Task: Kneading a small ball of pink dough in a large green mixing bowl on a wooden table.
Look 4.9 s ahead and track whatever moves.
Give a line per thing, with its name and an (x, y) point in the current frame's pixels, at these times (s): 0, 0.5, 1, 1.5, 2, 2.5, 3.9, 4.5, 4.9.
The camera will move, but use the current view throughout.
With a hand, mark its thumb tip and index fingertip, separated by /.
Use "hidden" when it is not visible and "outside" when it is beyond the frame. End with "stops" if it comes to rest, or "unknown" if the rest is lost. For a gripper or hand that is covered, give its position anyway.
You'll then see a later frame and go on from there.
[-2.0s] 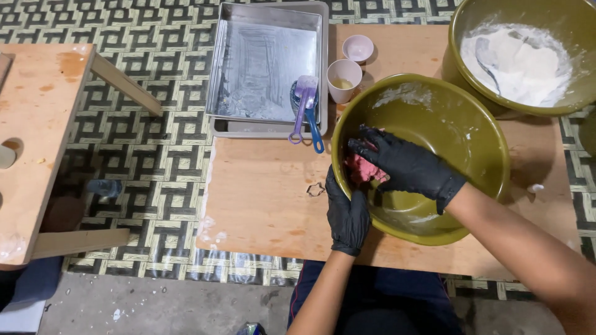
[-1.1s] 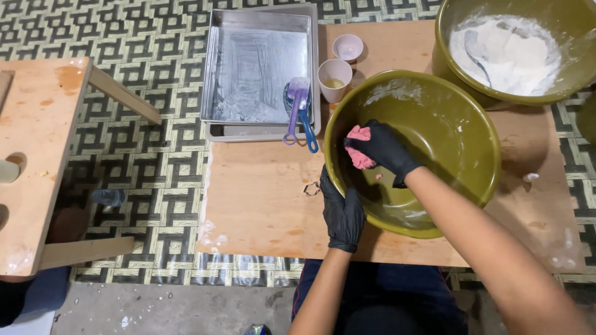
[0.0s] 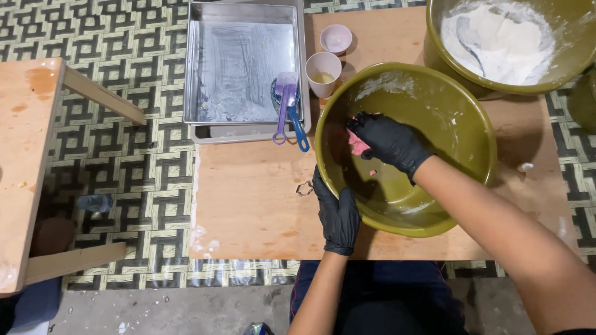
pink dough ball: (361, 140) (358, 158) (364, 149) (365, 153) (362, 153) (360, 154) (357, 150) stops
right hand: (356, 159)/(349, 132) (345, 161)/(350, 149) (367, 154)/(357, 122) (370, 175)/(362, 139) (361, 155)/(354, 131) (369, 186)/(355, 137) (356, 173)/(356, 128) (363, 152)/(359, 140) (377, 152)/(375, 136)

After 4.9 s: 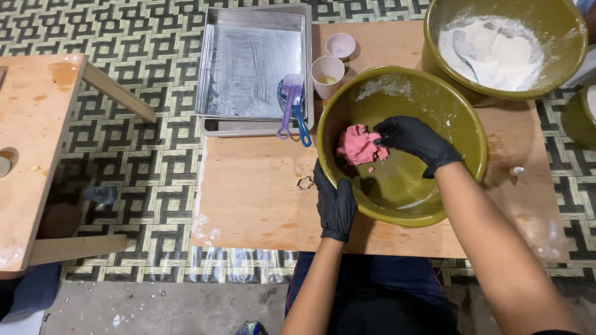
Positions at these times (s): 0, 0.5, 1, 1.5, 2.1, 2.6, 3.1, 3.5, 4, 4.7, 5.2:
right hand: (377, 148)/(376, 133) (369, 146)/(371, 141) (381, 162)/(384, 142) (374, 140)/(377, 125) (366, 150)/(365, 135) (358, 172)/(353, 137) (372, 176)/(353, 147) (361, 139)/(350, 132) (368, 136)/(361, 133) (389, 118)/(378, 119) (380, 127)/(378, 117)

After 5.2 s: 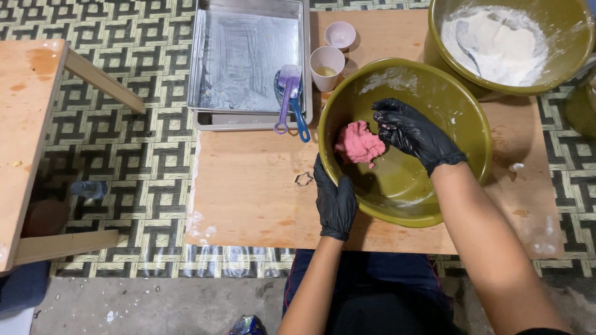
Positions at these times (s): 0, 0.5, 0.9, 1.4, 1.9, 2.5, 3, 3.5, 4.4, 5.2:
pink dough ball: (359, 143) (359, 143) (355, 144) (352, 142) (374, 139) (367, 137) (361, 140) (359, 138) (349, 135) (371, 136)
right hand: (381, 118)/(379, 109) (369, 127)/(365, 110) (353, 167)/(344, 120) (346, 150)/(345, 121) (370, 144)/(380, 116) (359, 162)/(351, 122) (350, 143)/(359, 134) (357, 152)/(355, 112) (344, 140)/(348, 139) (377, 136)/(369, 113)

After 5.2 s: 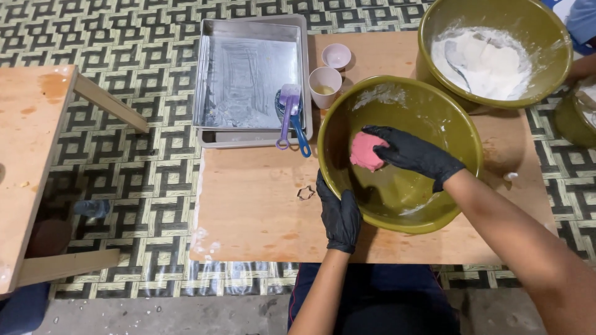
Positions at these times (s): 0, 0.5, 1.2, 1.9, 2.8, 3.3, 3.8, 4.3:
pink dough ball: (369, 151) (365, 151) (356, 151) (355, 151) (355, 153) (353, 157) (348, 149) (355, 158)
right hand: (374, 150)/(366, 129) (368, 172)/(352, 149) (343, 141)/(360, 129) (345, 169)/(349, 159) (360, 142)/(380, 134) (342, 167)/(339, 142) (345, 157)/(352, 142) (355, 158)/(353, 133)

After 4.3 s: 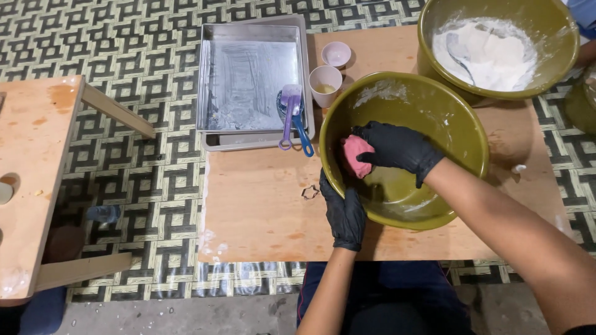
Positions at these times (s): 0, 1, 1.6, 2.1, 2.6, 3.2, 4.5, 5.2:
pink dough ball: (359, 155) (357, 150) (353, 154) (354, 141) (359, 147) (357, 145) (352, 147) (356, 150)
right hand: (359, 155)/(356, 129) (343, 130)/(356, 134) (347, 173)/(349, 158) (347, 135)/(354, 137) (363, 162)/(346, 138) (360, 160)/(338, 141) (341, 151)/(343, 142) (353, 157)/(337, 140)

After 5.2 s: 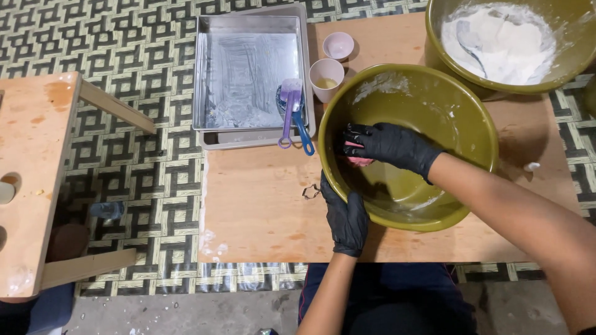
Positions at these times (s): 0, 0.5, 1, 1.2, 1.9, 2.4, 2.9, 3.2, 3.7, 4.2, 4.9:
pink dough ball: (359, 152) (355, 142) (361, 150) (358, 148) (355, 146) (354, 148) (356, 146) (364, 147) (352, 155) (368, 138) (386, 134)
left hand: (354, 188)/(324, 169) (355, 185)/(325, 167) (354, 187)/(323, 167) (353, 186)/(323, 166) (351, 187)/(321, 169) (351, 185)/(322, 166) (353, 189)/(323, 169) (353, 191)/(323, 174) (336, 208)/(314, 186) (339, 209)/(321, 187) (337, 209)/(323, 188)
right hand: (356, 159)/(339, 141) (341, 129)/(363, 132) (361, 155)/(340, 141) (361, 156)/(339, 136) (351, 161)/(360, 132) (354, 165)/(338, 142) (344, 166)/(346, 147) (387, 138)/(386, 155) (345, 176)/(333, 145) (369, 127)/(363, 133) (401, 102)/(380, 123)

